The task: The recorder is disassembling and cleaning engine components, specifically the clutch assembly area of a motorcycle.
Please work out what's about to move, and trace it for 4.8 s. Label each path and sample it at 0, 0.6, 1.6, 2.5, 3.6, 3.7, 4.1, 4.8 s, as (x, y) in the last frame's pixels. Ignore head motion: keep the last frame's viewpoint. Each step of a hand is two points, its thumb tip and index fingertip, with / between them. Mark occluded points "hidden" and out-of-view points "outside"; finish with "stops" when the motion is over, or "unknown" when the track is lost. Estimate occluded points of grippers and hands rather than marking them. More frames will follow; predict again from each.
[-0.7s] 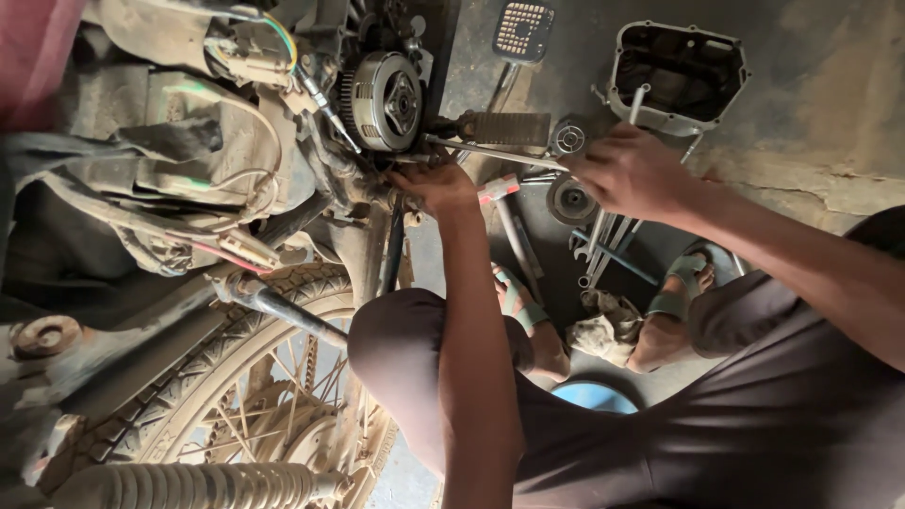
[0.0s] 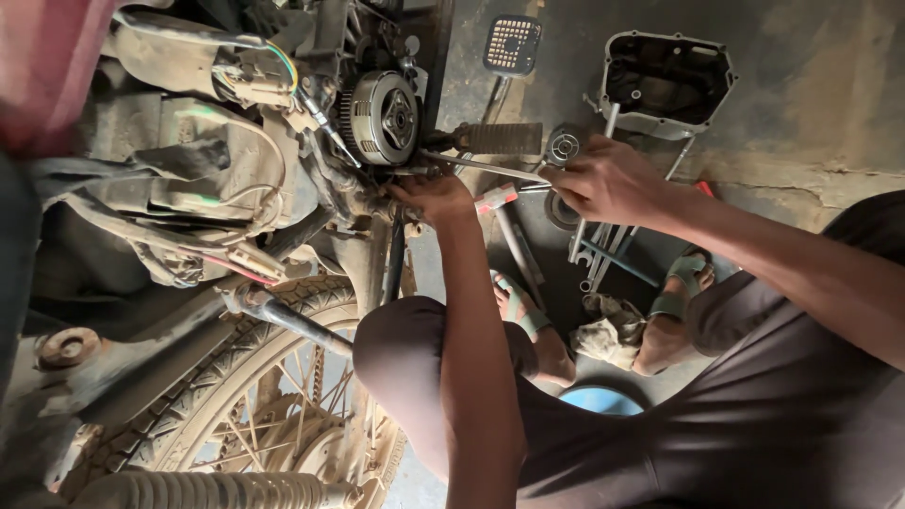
metal T-handle socket wrench: (537, 178) (535, 167) (533, 156) (528, 144) (539, 165) (538, 163) stops
left hand: (386, 186)/(394, 159) (461, 167)/(473, 152) (526, 151)/(523, 147) (529, 138)/(525, 135) (537, 150)/(530, 147) stops
right hand: (564, 188)/(543, 172) (600, 120)/(545, 164) (600, 251)/(557, 229) (575, 156)/(560, 148) (616, 148)/(605, 113) (602, 177)/(601, 130) (591, 146)/(581, 164) (588, 143)/(593, 118)

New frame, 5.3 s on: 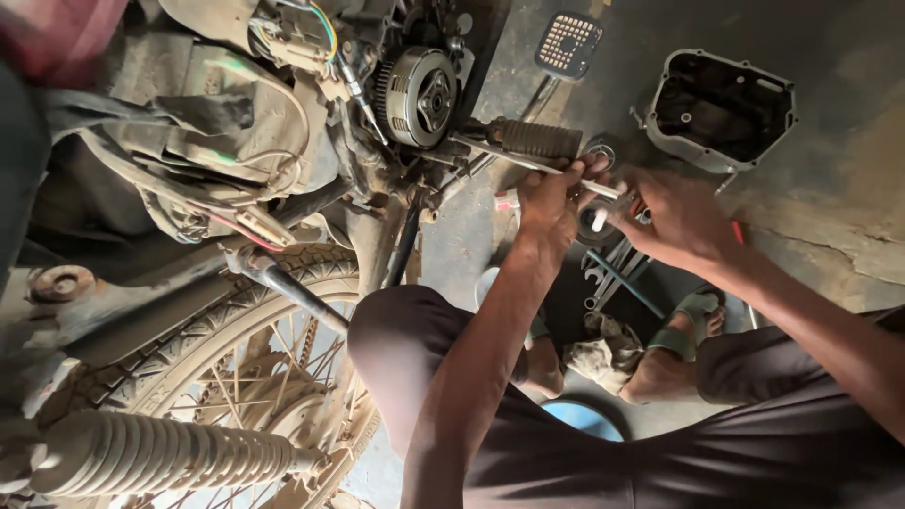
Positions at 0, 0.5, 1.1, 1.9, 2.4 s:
right hand: (612, 216)/(626, 188) (636, 172)/(624, 202) (620, 219)/(608, 180) (649, 164)/(650, 154) (616, 231)/(604, 189)

